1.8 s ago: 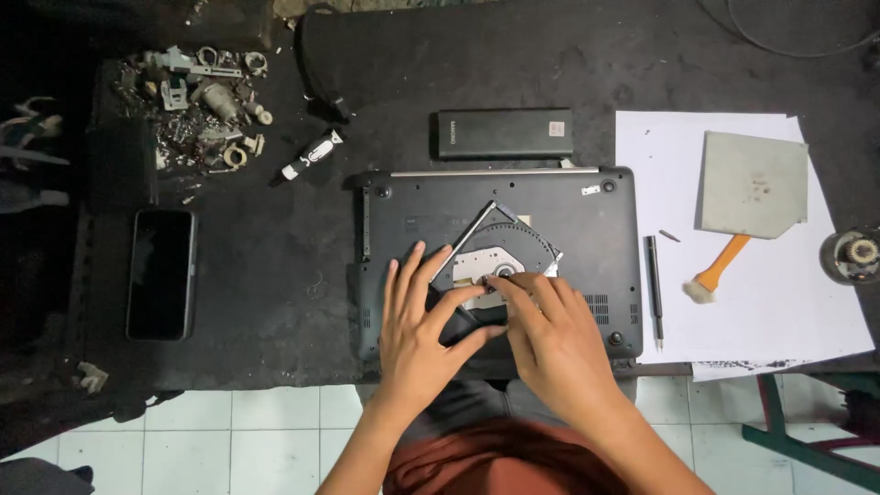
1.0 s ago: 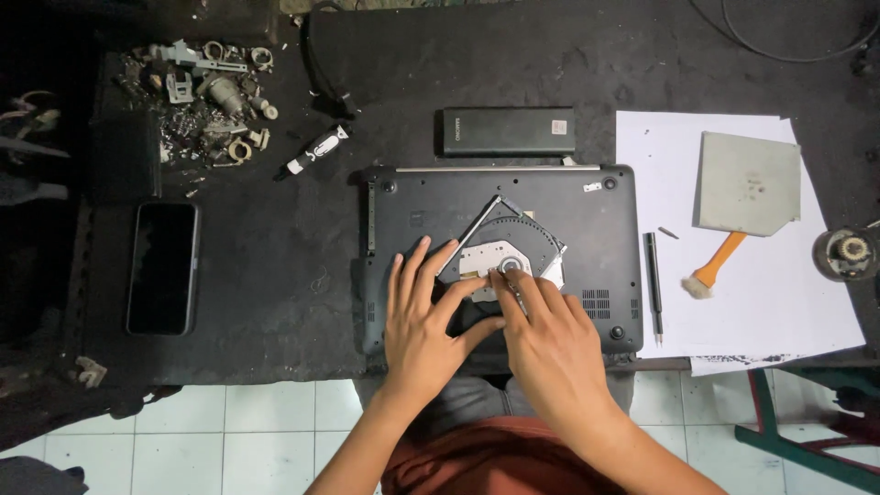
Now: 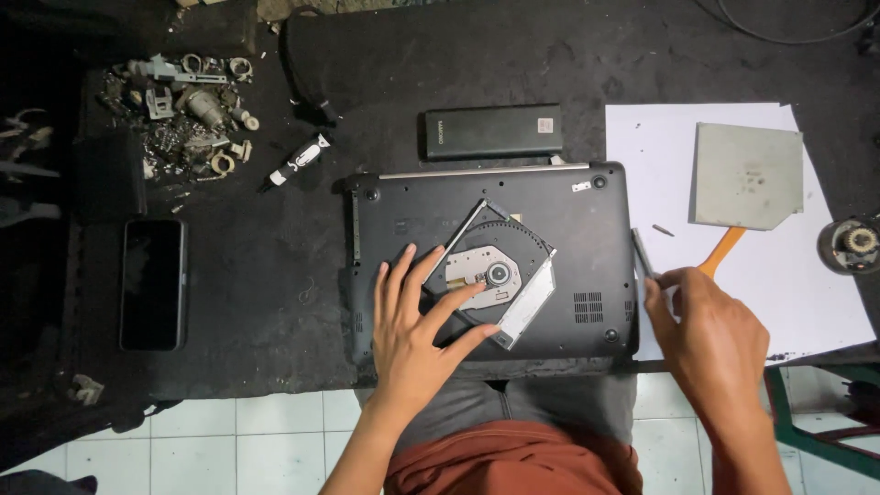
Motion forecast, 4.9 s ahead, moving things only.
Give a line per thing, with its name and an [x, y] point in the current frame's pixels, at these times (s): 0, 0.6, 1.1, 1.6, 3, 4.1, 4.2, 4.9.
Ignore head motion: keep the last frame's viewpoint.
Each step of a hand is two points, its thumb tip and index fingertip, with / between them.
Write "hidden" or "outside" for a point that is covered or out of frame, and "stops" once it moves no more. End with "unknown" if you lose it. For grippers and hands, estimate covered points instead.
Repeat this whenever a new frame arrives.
black precision screwdriver: [650, 276] [544, 253] [548, 252] [547, 255] [546, 267] [551, 272] [547, 280] [536, 294]
right hand: [649, 287]/[668, 292] [525, 259]/[524, 261] [525, 260]/[531, 259] [525, 262]/[534, 259] [522, 272]/[534, 264] [522, 274]/[523, 276] [513, 275]/[537, 305] [509, 290]/[537, 288]

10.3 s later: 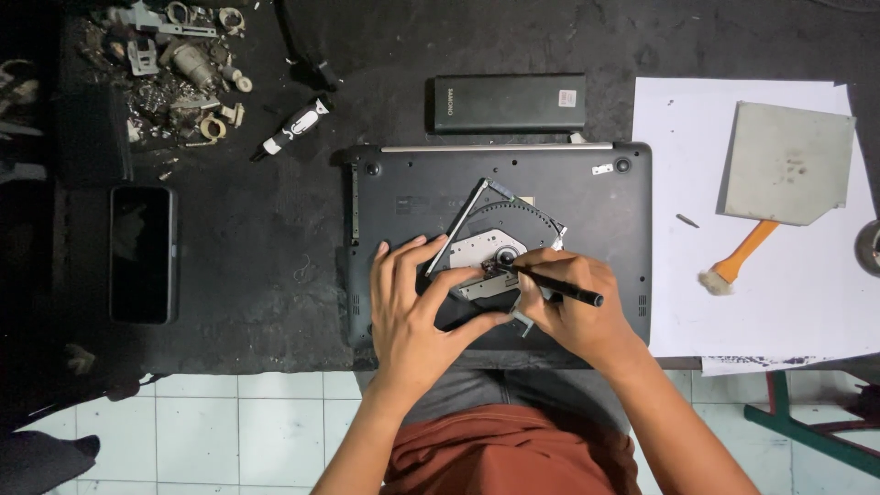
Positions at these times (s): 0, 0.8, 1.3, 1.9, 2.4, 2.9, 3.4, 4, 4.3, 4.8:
black precision screwdriver: [550, 283] [549, 291] [553, 290] [552, 289] [547, 286] [571, 264] [538, 227] [519, 243] stops
right hand: [522, 275]/[547, 274] [518, 281]/[548, 281] [523, 277]/[532, 276] [521, 281]/[549, 280] [518, 277]/[542, 274] [543, 258]/[532, 264] [509, 257]/[510, 237] [510, 274]/[517, 245] [509, 274]/[511, 241] [504, 272]/[506, 241]

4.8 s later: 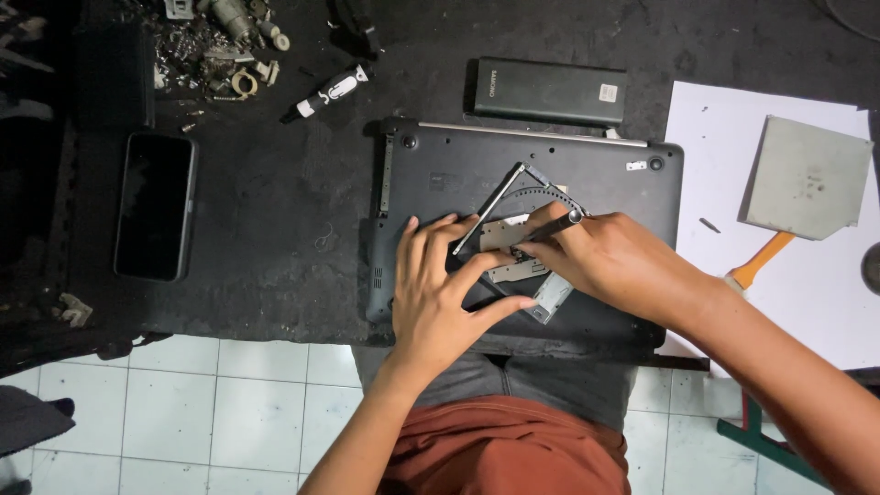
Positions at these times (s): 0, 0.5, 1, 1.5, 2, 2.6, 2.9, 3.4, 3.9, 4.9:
black precision screwdriver: [550, 230] [564, 209] [619, 187] [621, 186] [623, 186] [687, 208] [708, 282] [656, 256] [639, 259] [648, 260]
open laptop optical drive: [520, 246] [519, 246] [524, 245] [529, 245] [529, 246] [537, 253] [564, 272] [558, 262] stops
left hand: [535, 300]/[503, 259] [534, 299]/[504, 260] [536, 296]/[522, 255] [537, 294]/[522, 249] [539, 295]/[523, 247] [538, 309]/[500, 235] [538, 317]/[518, 250] [552, 324]/[548, 227] stops
right hand: [534, 256]/[541, 224] [538, 245]/[545, 221] [583, 201]/[587, 204] [584, 202]/[585, 202] [584, 203]/[588, 200] [654, 200]/[656, 193] [679, 270]/[675, 266] [617, 257]/[611, 248] [603, 258]/[594, 248] [609, 258]/[607, 246]

